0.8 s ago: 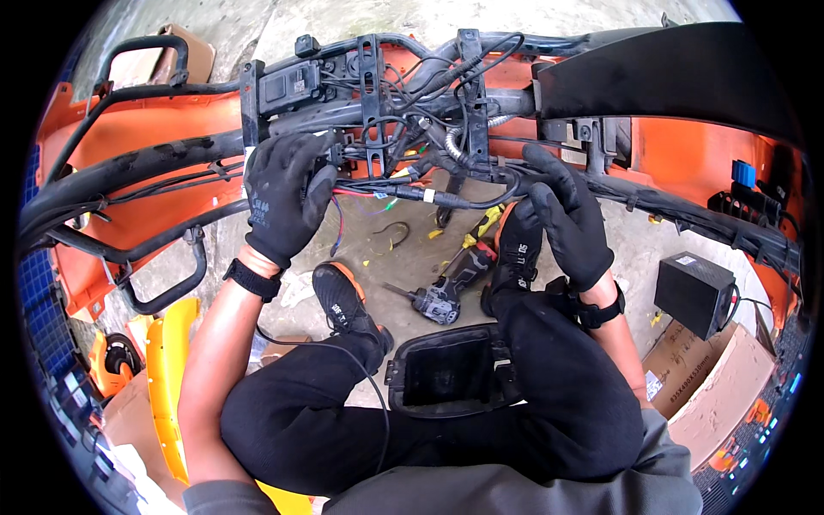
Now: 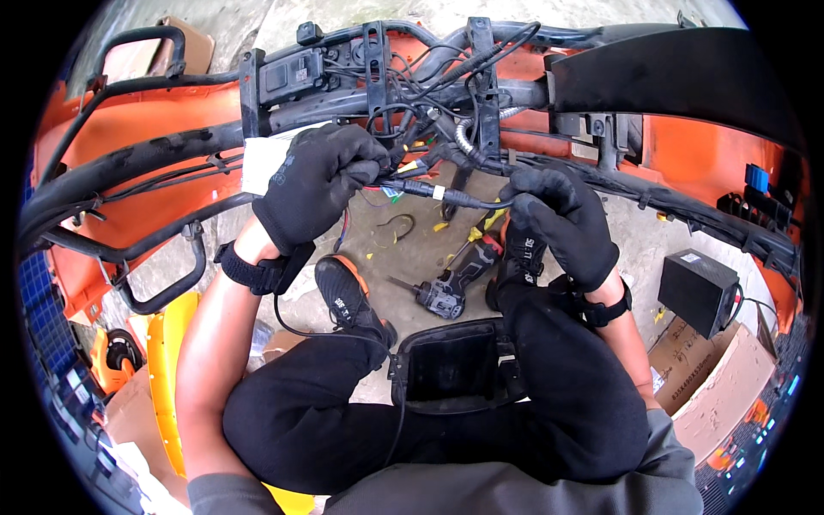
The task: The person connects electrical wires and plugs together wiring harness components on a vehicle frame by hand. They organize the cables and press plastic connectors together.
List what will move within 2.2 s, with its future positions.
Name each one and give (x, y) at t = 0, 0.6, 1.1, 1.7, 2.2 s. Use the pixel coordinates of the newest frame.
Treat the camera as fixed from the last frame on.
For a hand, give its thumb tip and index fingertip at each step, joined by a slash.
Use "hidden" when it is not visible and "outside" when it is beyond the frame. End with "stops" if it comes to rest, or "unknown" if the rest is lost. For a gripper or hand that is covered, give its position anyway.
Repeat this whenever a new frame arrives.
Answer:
black cable with inline connector and pale tag: (440, 193) (443, 192) (443, 192) (440, 192) (415, 189)
black wire with yellow-tipped plug: hidden (338, 116) (342, 122) (385, 157) (375, 171)
left hand: (370, 170)/(380, 158) (346, 134)/(358, 126) (344, 144)/(362, 128) (365, 179)/(382, 162) (354, 183)/(379, 169)
right hand: (524, 203)/(515, 181) (525, 210)/(519, 180) (523, 212)/(518, 182) (523, 172)/(518, 147) (435, 196)/(429, 160)

